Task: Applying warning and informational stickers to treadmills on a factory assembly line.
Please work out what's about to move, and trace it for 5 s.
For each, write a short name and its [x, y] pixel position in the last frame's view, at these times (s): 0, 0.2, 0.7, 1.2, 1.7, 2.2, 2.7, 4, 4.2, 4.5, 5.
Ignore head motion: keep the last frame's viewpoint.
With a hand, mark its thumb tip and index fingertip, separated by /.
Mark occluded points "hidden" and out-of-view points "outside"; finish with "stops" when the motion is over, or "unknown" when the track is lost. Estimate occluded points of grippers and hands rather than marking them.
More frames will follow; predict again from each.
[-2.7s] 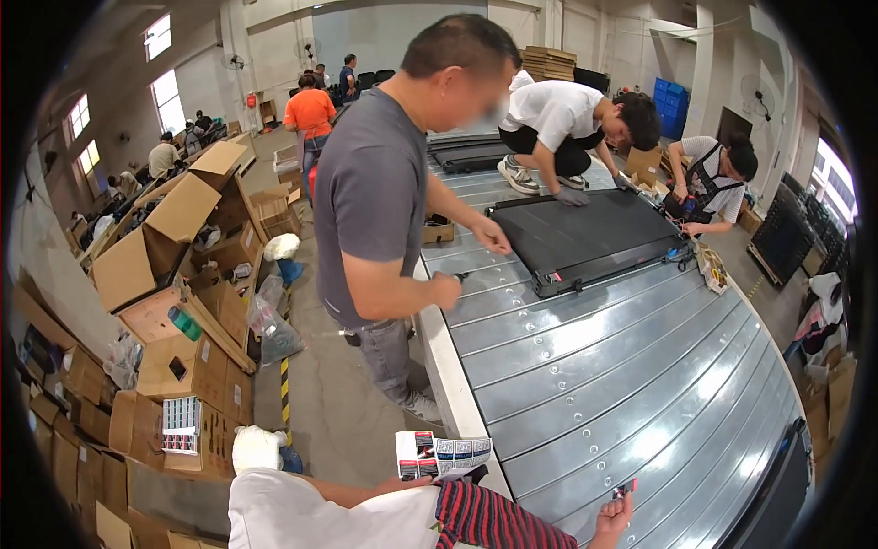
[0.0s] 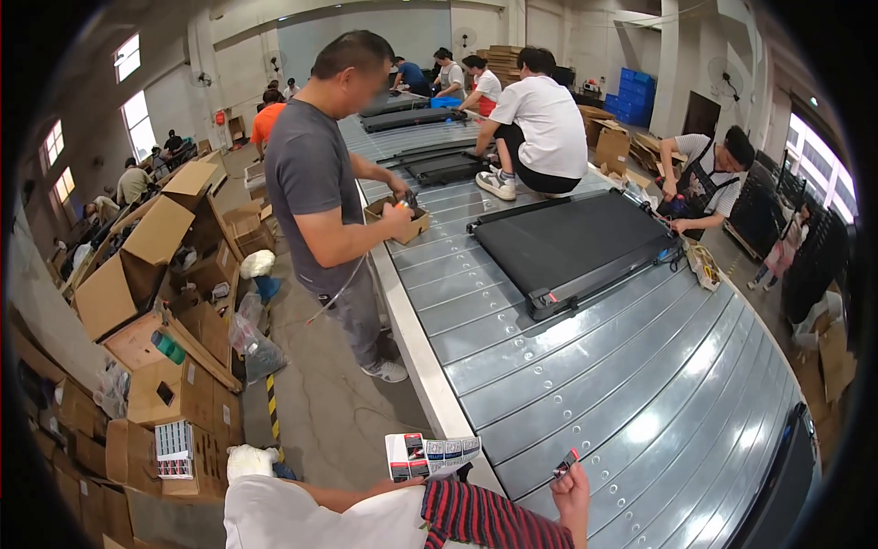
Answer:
sticker sheets (warning and QR labels): hidden hidden [426, 460] [419, 454] [389, 445] [377, 431] [398, 408] [466, 312] [462, 321] [473, 323] [515, 330]
red and black warning sticker: [567, 463] [541, 471] [546, 475] [548, 478] [521, 455] [526, 455] [524, 422] [544, 416] [549, 414] [560, 399] [586, 333]
right hand: [575, 466]/[576, 474] [554, 473]/[556, 479] [555, 478]/[555, 480] [556, 480]/[558, 489] [531, 455]/[537, 464] [535, 455]/[539, 467] [534, 425]/[536, 432] [551, 422]/[549, 427] [551, 419]/[550, 423] [565, 402]/[563, 404] [591, 335]/[590, 338]

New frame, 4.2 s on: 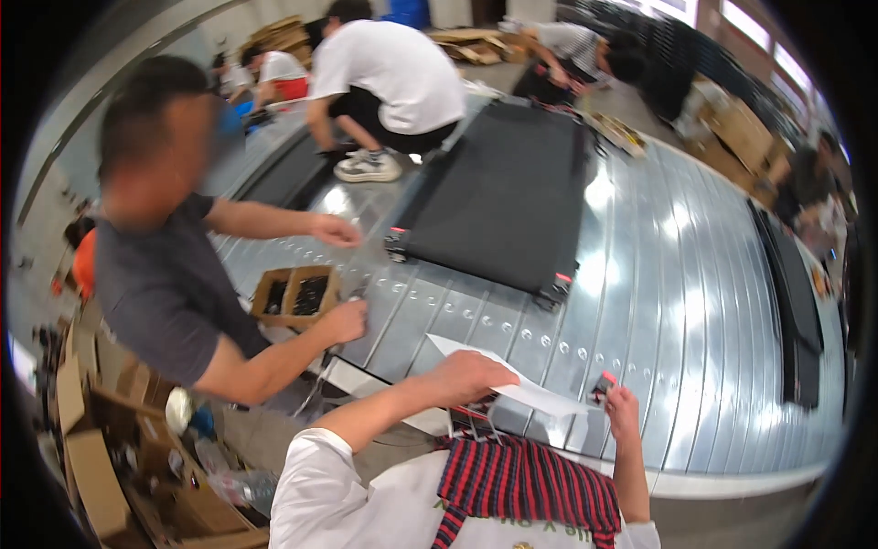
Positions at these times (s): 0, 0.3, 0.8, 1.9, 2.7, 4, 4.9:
sticker sheets (warning and QR labels): [497, 398] [496, 382] [515, 335] [524, 312] [524, 313] [524, 317] hidden
red and black warning sticker: [604, 387] [611, 373] [579, 284] [567, 277] stops
left hand: [498, 386]/[515, 381] [500, 360]/[510, 360] [520, 323]/[518, 323] [539, 303]/[537, 298] [541, 303]/[538, 298] [540, 307]/[540, 303] [425, 368]/[435, 366]
right hand: [610, 391]/[610, 394] [617, 373]/[616, 375] [585, 284]/[585, 287] [571, 276]/[571, 281] [573, 279]/[573, 283] [570, 282]/[575, 284] [563, 279]/[576, 292]

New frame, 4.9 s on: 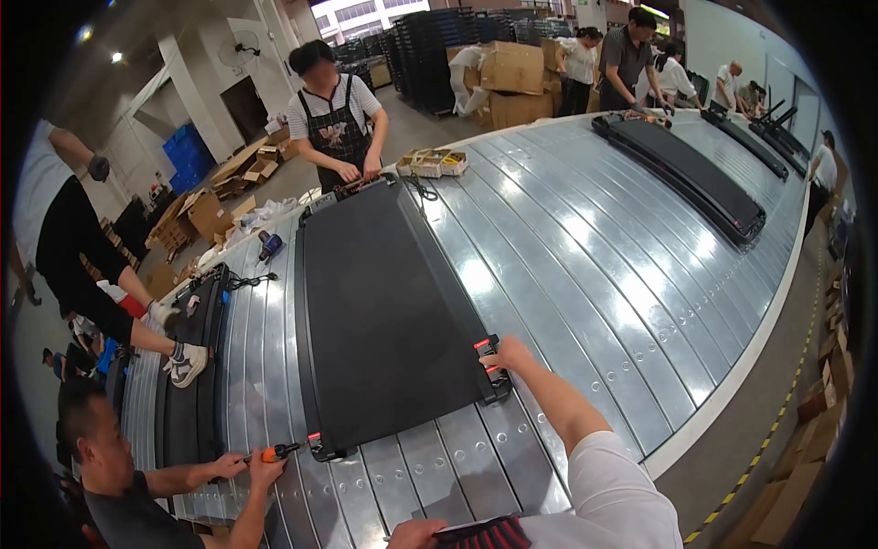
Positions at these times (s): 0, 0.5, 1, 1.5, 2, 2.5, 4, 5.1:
sticker sheets (warning and QR labels): hidden hidden outside [388, 523] [329, 523] [339, 544] outside [317, 542]
blue and white QR code sticker: hidden hidden hidden hidden [277, 486] [302, 522] hidden [262, 539]
red and black warning sticker: hidden hidden hidden [349, 497] [264, 505] [291, 536] outside [292, 498]
left hand: [440, 535]/[446, 527] outside/[454, 546] outside [361, 540]/[363, 528] [318, 541]/[317, 520] outside/[303, 533] outside [289, 522]/[292, 517]
right hand: [481, 356]/[500, 355] outside unknown

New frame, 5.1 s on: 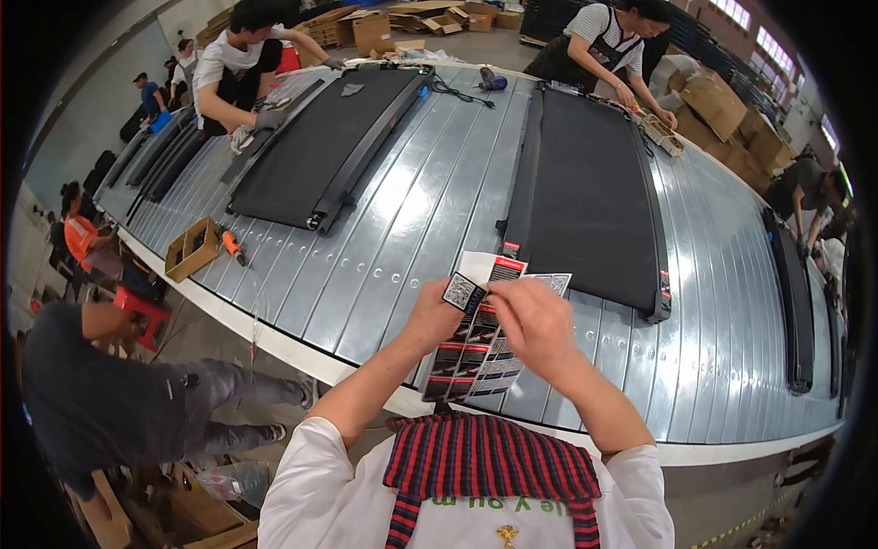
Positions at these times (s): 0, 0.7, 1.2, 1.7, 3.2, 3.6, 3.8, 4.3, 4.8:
sticker sheets (warning and QR labels): [487, 336] [446, 318] [451, 309] [454, 279] stops
blue and white QR code sticker: [464, 294] [443, 264] [515, 229] stops
left hand: [474, 297]/[477, 294] [468, 293]/[471, 292] [473, 281]/[472, 284] [487, 270]/[491, 270] [496, 268]/[496, 266] [495, 270]/[495, 269] [495, 271]/[496, 270] [491, 270]/[492, 269] [489, 268]/[490, 268]
right hand: [495, 305]/[496, 290] [478, 292]/[480, 291] [528, 247]/[529, 253] stops

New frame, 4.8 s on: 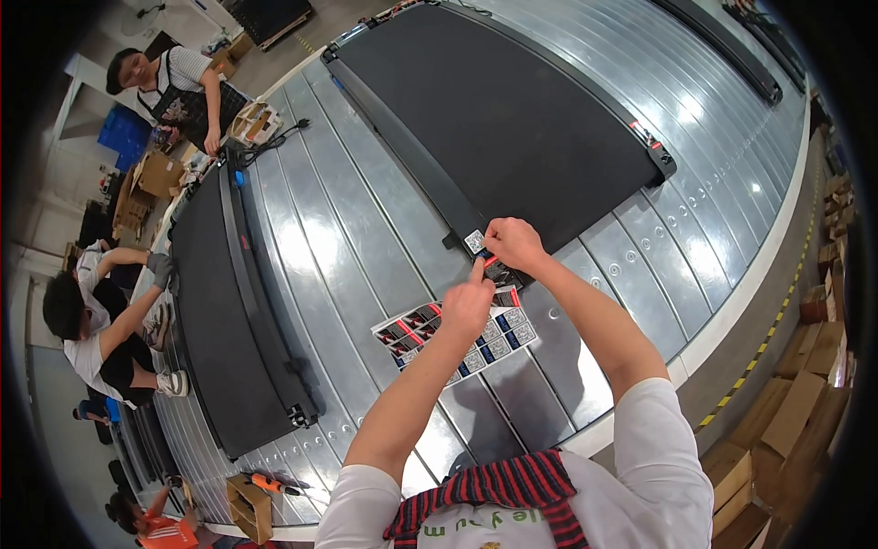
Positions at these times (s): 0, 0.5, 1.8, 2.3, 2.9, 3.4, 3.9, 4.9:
sticker sheets (warning and QR labels): [456, 336] [454, 337] [504, 451] [417, 446] [390, 504] [418, 499] [451, 511] [435, 480]
red and black warning sticker: hidden hidden hidden [351, 414] [346, 481] [386, 476] [394, 469] [413, 453]
left hand: [480, 297]/[480, 295] [477, 298]/[477, 295] [466, 435]/[478, 426] [350, 443]/[350, 423] [346, 498]/[341, 473] [365, 492]/[366, 466] [410, 501]/[418, 471] [368, 492]/[370, 467]
right hand: [488, 240]/[493, 241] [484, 240]/[489, 241] [477, 266]/[477, 247] [482, 420]/[467, 415] [452, 458]/[452, 438] [414, 489]/[403, 475] [437, 503]/[432, 486] [433, 450]/[425, 448]

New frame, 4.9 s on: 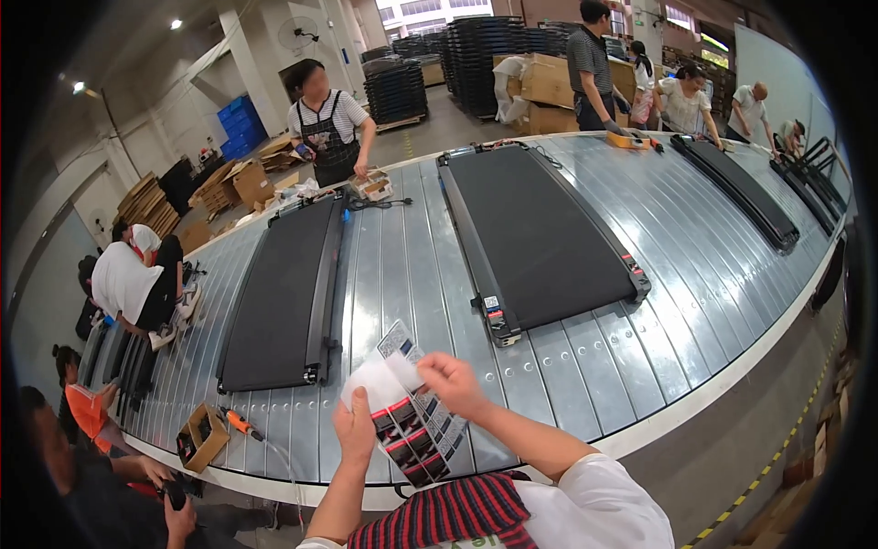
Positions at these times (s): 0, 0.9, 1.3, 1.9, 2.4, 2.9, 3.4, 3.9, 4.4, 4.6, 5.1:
sticker sheets (warning and QR labels): [407, 412] [400, 447] [392, 455] [355, 494] [402, 515] [520, 451] [543, 432] [517, 438] [490, 451] [492, 445] [465, 467]
red and black warning sticker: [407, 371] [366, 424] [365, 442] hidden hidden hidden hidden hidden hidden hidden hidden
left hand: [362, 389]/[369, 385] [390, 417]/[387, 403] [386, 426]/[383, 415] [374, 485]/[375, 480] [418, 524]/[415, 514] [494, 468]/[495, 458] [525, 443]/[524, 434] [492, 451]/[496, 444] [442, 504]/[437, 505] [423, 507]/[422, 507] [366, 515]/[376, 514]
right hand: [421, 371]/[416, 373] [383, 420]/[379, 410] [381, 434]/[377, 429] [376, 505]/[353, 484] [425, 524]/[397, 502] [538, 459]/[530, 434] [557, 424]/[544, 402] [534, 434]/[516, 417] [533, 430]/[512, 415] [531, 425]/[513, 408] [497, 440]/[480, 425]

